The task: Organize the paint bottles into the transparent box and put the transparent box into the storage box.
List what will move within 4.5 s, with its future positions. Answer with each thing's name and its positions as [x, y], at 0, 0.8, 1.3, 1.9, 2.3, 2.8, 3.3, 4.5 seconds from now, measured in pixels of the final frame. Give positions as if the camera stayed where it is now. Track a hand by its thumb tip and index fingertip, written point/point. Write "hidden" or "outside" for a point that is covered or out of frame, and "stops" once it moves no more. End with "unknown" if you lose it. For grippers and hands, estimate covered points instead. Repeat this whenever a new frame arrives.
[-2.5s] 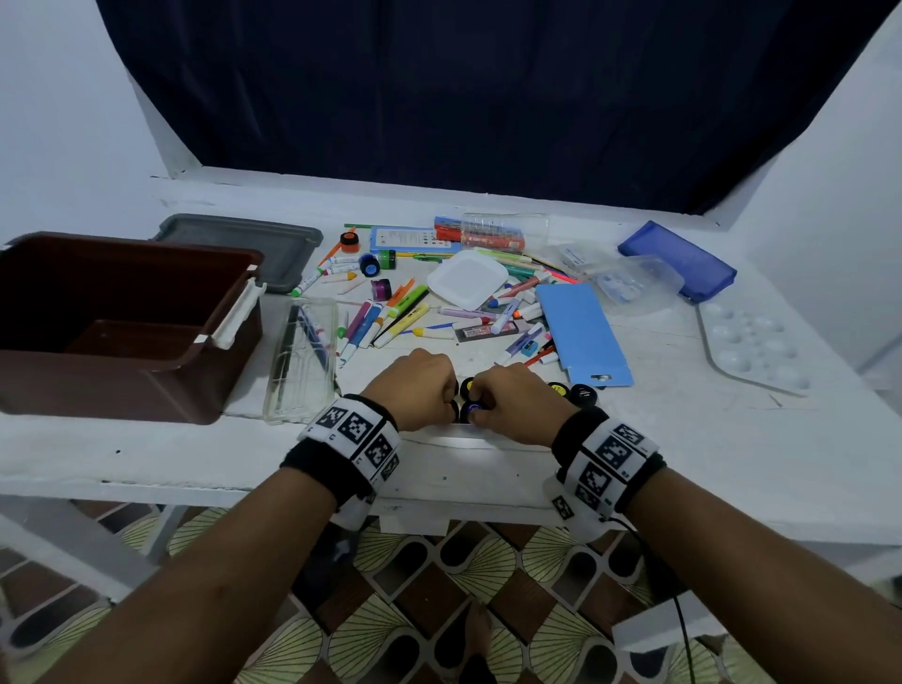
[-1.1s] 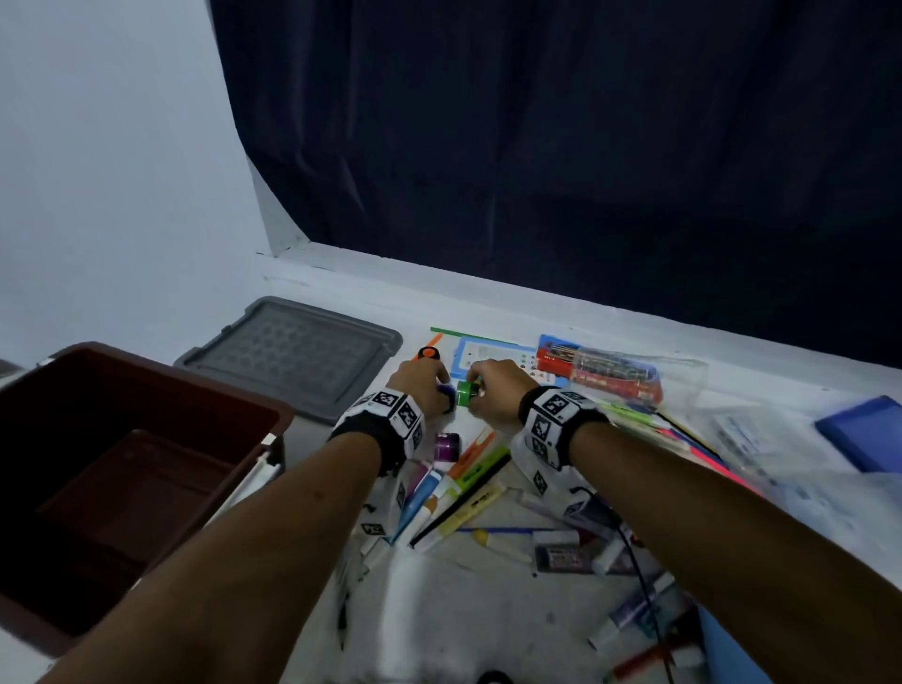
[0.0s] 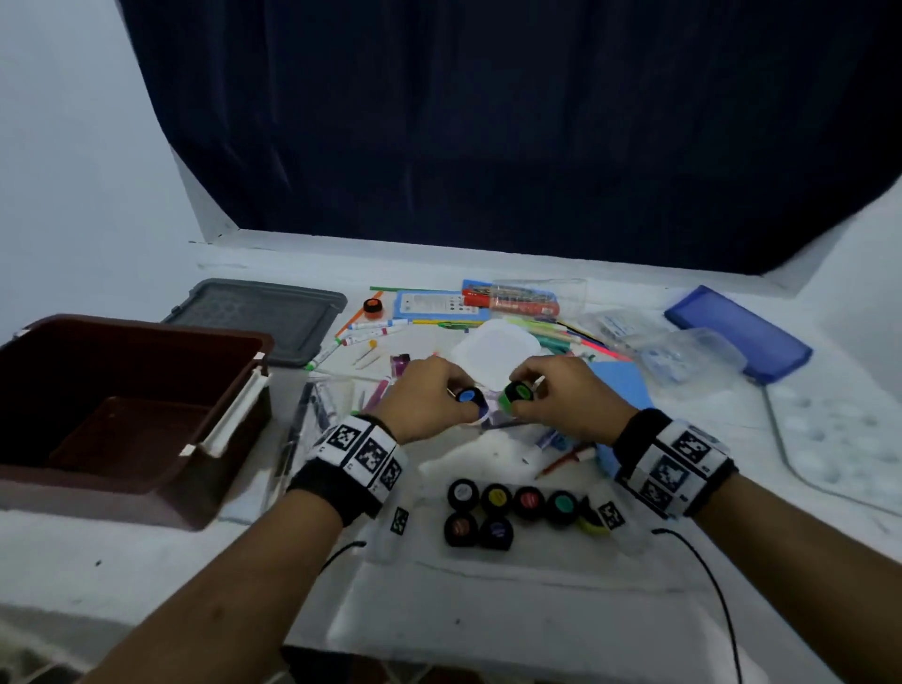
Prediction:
blue paint bottle: [471, 402] [535, 526] [535, 532] stops
green paint bottle: [516, 395] [578, 532] [576, 537] [569, 537] stops
orange paint bottle: [374, 307] [374, 307] [374, 307] [374, 307] [374, 307] [374, 307] [376, 305] [456, 346]
magenta paint bottle: [400, 365] [400, 365] [400, 365] [400, 365] [400, 365] [400, 365] [402, 355] [525, 329]
left hand: [480, 409]/[475, 390] [547, 543]/[544, 526] [541, 538]/[539, 528] [542, 541]/[540, 515] [486, 454]/[481, 436] [384, 327]/[379, 316] [378, 318]/[372, 311] [463, 347]/[451, 337]
right hand: [510, 401]/[512, 384] [572, 545]/[566, 522] [567, 552]/[570, 527] [566, 545]/[565, 523] [521, 466]/[525, 450] [426, 329]/[425, 320] [407, 361]/[407, 354] [528, 338]/[524, 321]

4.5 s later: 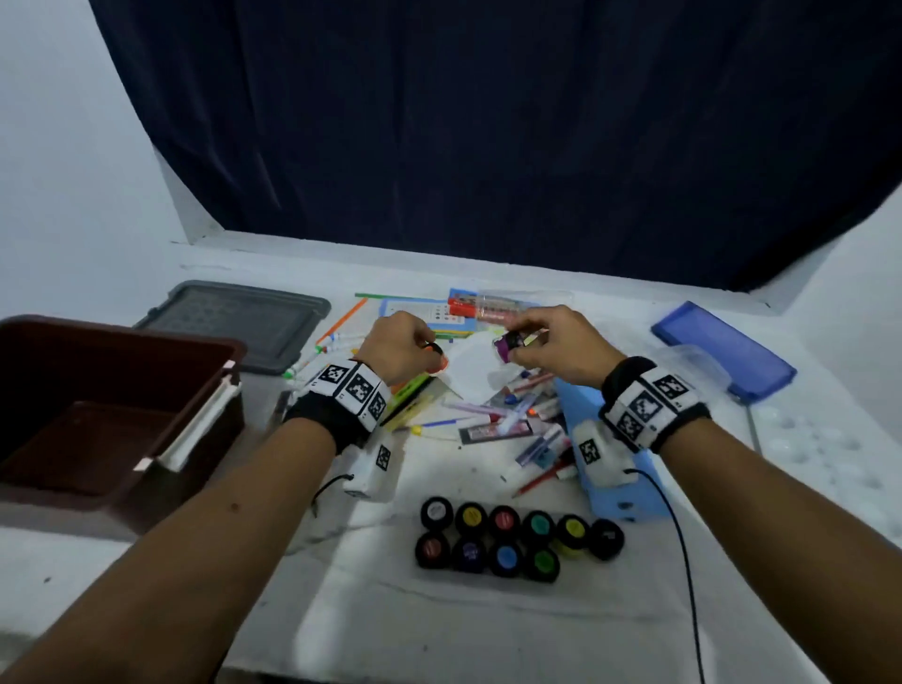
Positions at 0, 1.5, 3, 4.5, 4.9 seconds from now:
orange paint bottle: [438, 358] [586, 568] stops
magenta paint bottle: [507, 344] [621, 575] stops
transparent paint box lid: [279, 486] [279, 486] [279, 486] [330, 420] [489, 477]
left hand: [443, 361]/[432, 350] [578, 577]/[572, 568] [591, 570]/[576, 561] [342, 474]/[315, 430] [444, 528]/[449, 464]
right hand: [510, 353]/[506, 336] [630, 585]/[629, 589] [631, 583]/[606, 563] [425, 451]/[418, 437] [554, 452]/[565, 466]

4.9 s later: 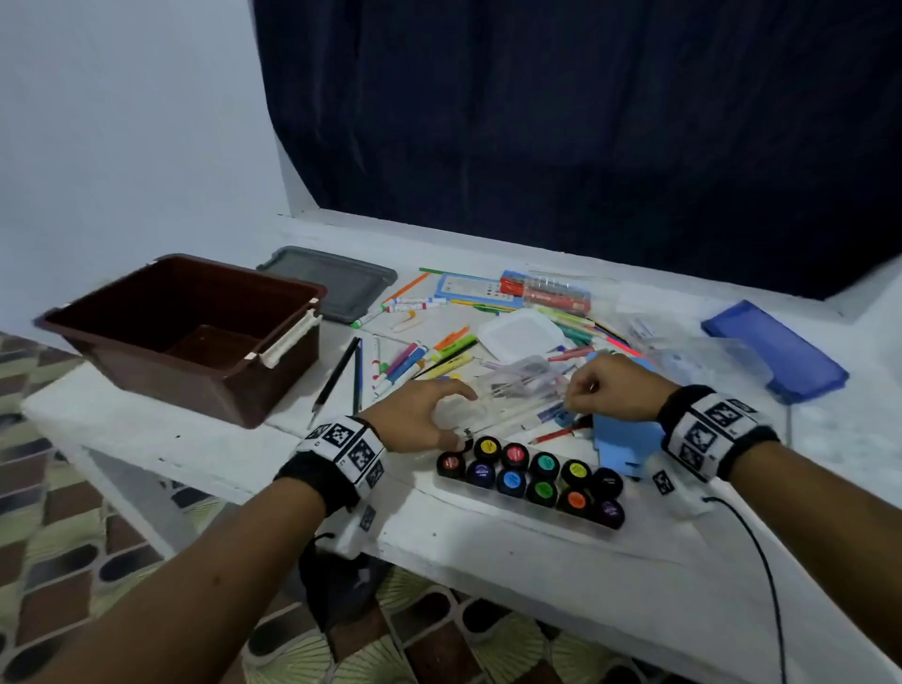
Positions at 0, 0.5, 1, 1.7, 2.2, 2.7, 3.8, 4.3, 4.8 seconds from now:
blue paint bottle: [512, 481] [512, 481] [512, 481] [512, 481] [512, 481] [512, 481] [512, 481] [512, 481] [508, 451]
red-brown paint bottle: [451, 463] [451, 463] [451, 463] [451, 463] [451, 463] [451, 463] [451, 463] [451, 463] [447, 433]
dark violet paint bottle: [481, 472] [481, 472] [481, 472] [481, 472] [481, 472] [481, 472] [481, 472] [481, 472] [476, 443]
transparent paint box with bottles: [530, 488] [530, 488] [530, 488] [530, 488] [530, 488] [530, 488] [530, 488] [530, 488] [524, 453]
transparent paint box lid: [500, 399] [548, 482] [545, 487] [540, 478] [541, 479] [541, 480] [508, 465] [511, 469] [518, 440]
left hand: [463, 445]/[474, 399] [486, 483]/[536, 465] [498, 502]/[521, 468] [609, 521]/[624, 473] [606, 519]/[621, 467] [603, 501]/[597, 464] [419, 453]/[426, 460] [425, 455]/[433, 458] [425, 420]/[428, 419]
right hand: [568, 404]/[576, 416] [645, 555]/[644, 500] [621, 551]/[625, 487] [654, 522]/[639, 519] [644, 532]/[644, 556] [634, 501]/[635, 497] [502, 482]/[499, 453] [495, 502]/[505, 437] [511, 490]/[514, 438]

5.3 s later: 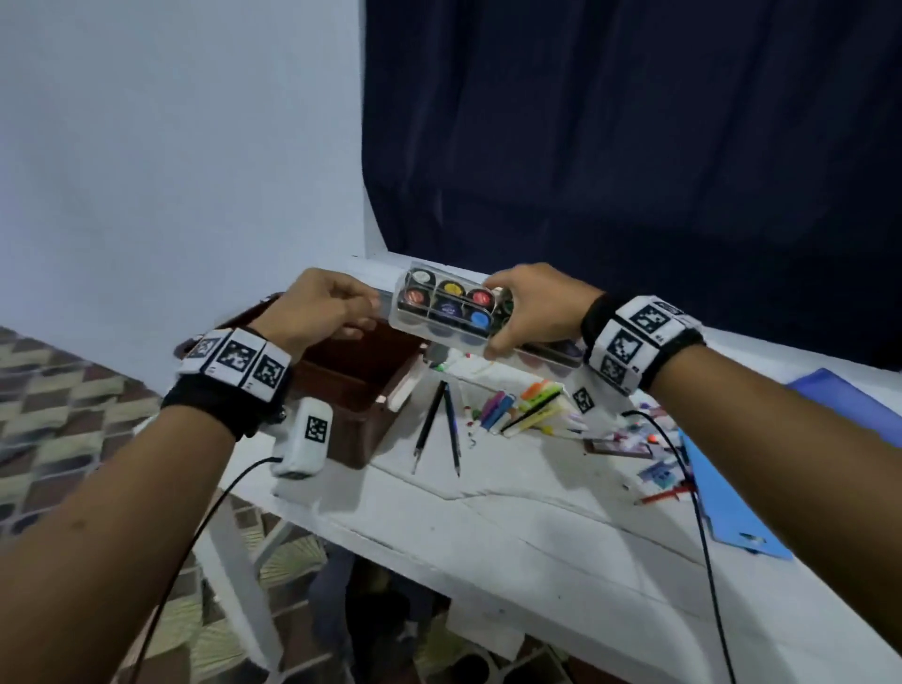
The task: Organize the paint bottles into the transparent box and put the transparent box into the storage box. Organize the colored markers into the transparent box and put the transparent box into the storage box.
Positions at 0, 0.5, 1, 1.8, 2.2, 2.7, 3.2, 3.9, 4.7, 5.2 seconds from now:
blue paint bottle: [479, 319] [296, 297] [302, 359] hidden hidden hidden [317, 371] [317, 371] hidden hidden
red-brown paint bottle: [414, 298] [320, 322] [253, 340] [261, 352] [259, 349] [256, 349] [252, 347] hidden hidden hidden
dark violet paint bottle: [447, 309] [353, 335] [287, 353] [298, 368] [298, 365] [301, 365] [301, 365] [301, 365] hidden hidden
transparent paint box with bottles: [486, 323] [308, 311] [318, 368] [325, 377] [324, 374] [326, 374] [335, 371] stops
transparent paint box lid: [486, 309] [304, 295] [316, 356] [324, 365] [324, 363] [326, 362] [337, 366] stops
left hand: [376, 304]/[377, 304] [210, 300]/[213, 302] [247, 320]/[249, 316] [249, 320]/[259, 311] [248, 319]/[271, 294] [249, 318]/[270, 303] [317, 275]/[326, 269] [590, 485]/[588, 485] [602, 378]/[601, 381] [597, 342]/[601, 344]
right hand: [480, 354]/[483, 315] [294, 325]/[316, 304] [298, 386]/[321, 356] [302, 384]/[314, 359] [299, 383]/[315, 358] [301, 380]/[316, 356] [330, 300]/[349, 289] [650, 571]/[665, 561] [674, 416]/[684, 425] [683, 351]/[688, 337]

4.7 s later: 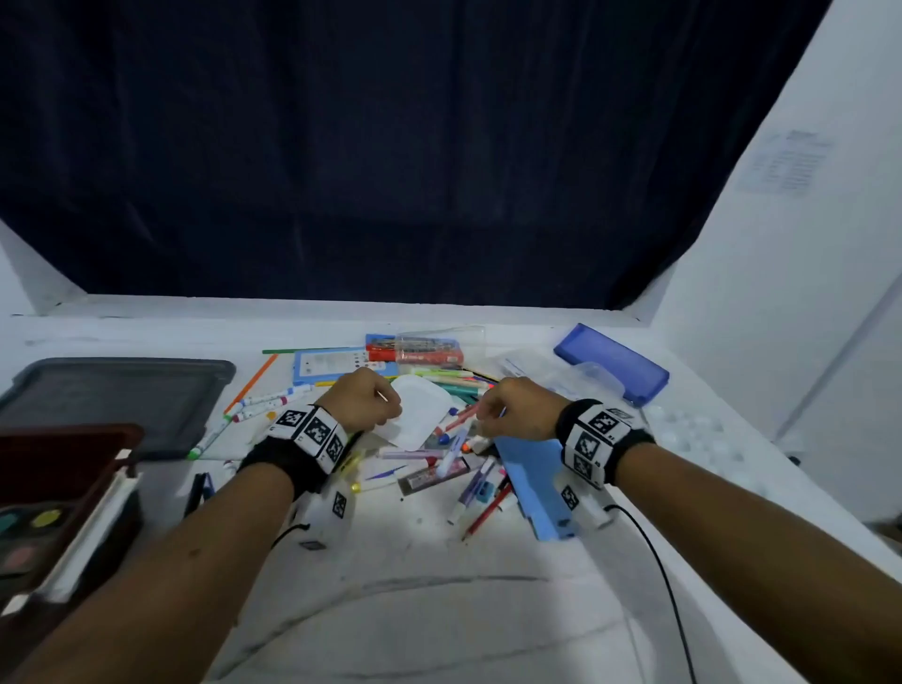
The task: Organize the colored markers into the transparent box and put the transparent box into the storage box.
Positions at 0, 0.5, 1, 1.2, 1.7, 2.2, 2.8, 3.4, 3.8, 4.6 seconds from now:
clear ribbed marker case: [440, 346] [436, 345] [440, 343] [446, 340] [466, 378] [472, 550] [459, 572] [466, 573] [465, 572] [464, 608]
light blue flat card: [540, 484] [540, 484] [540, 484] [540, 484] [540, 484] [540, 484] [540, 484] [540, 484] [540, 484] [546, 446]
left hand: [399, 407]/[399, 410] [390, 356]/[396, 356] [400, 349]/[397, 348] [400, 342]/[395, 339] [409, 378]/[406, 372] [409, 544]/[403, 538] [398, 567]/[387, 564] [405, 588]/[391, 594] [401, 573]/[387, 600] [460, 442]/[457, 454]
right hand: [477, 427]/[489, 431] [473, 342]/[475, 325] [478, 329]/[483, 320] [492, 320]/[490, 317] [533, 368]/[538, 378] [548, 538]/[553, 546] [539, 562]/[552, 568] [541, 559]/[560, 556] [549, 557]/[559, 556] [530, 475]/[537, 430]

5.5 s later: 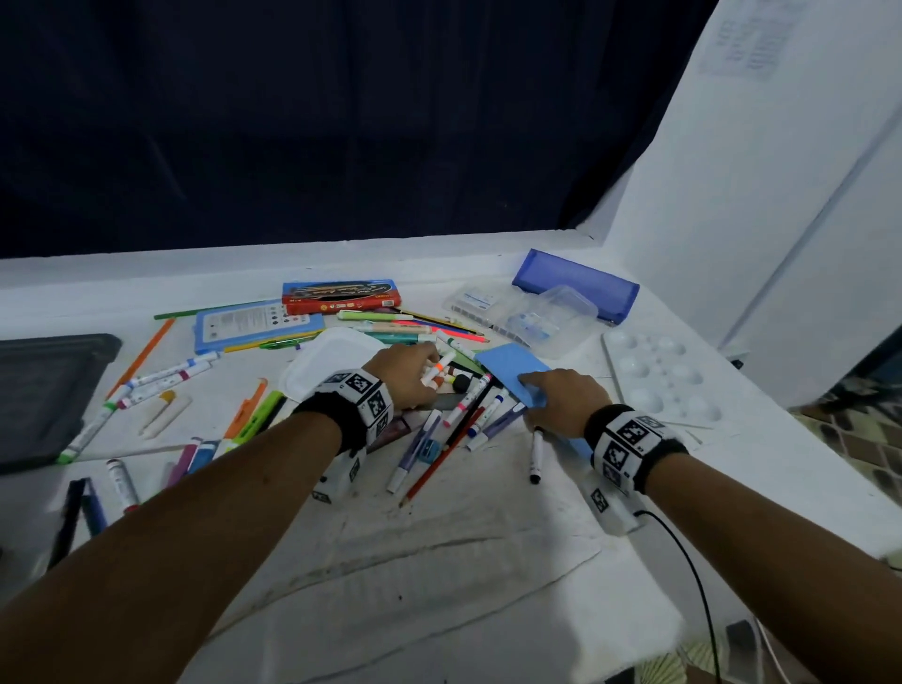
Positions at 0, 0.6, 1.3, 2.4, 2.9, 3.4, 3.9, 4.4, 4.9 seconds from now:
light blue flat card: [538, 388] [539, 382] [534, 408] [559, 407] stops
white marker with orange cap: [438, 371] [438, 375] [416, 364] [329, 355] [313, 345] [301, 402] [335, 571] [348, 600] [352, 607]
white marker with blue cap: hidden hidden hidden [374, 355] [375, 349] [398, 407] [402, 534] [399, 567] [488, 526]
left hand: [438, 392]/[435, 360] [429, 380]/[439, 367] [411, 357]/[411, 376] [336, 370]/[344, 357] [319, 359]/[322, 337] [317, 413]/[309, 393] [335, 542]/[332, 537] [349, 567]/[350, 574] [364, 578]/[352, 573]
right hand: [530, 413]/[523, 375] [532, 403]/[526, 370] [482, 377]/[477, 365] [386, 356]/[396, 362] [385, 350]/[395, 356] [405, 412]/[406, 419] [405, 537]/[394, 510] [403, 568]/[387, 531] [501, 531]/[477, 498]

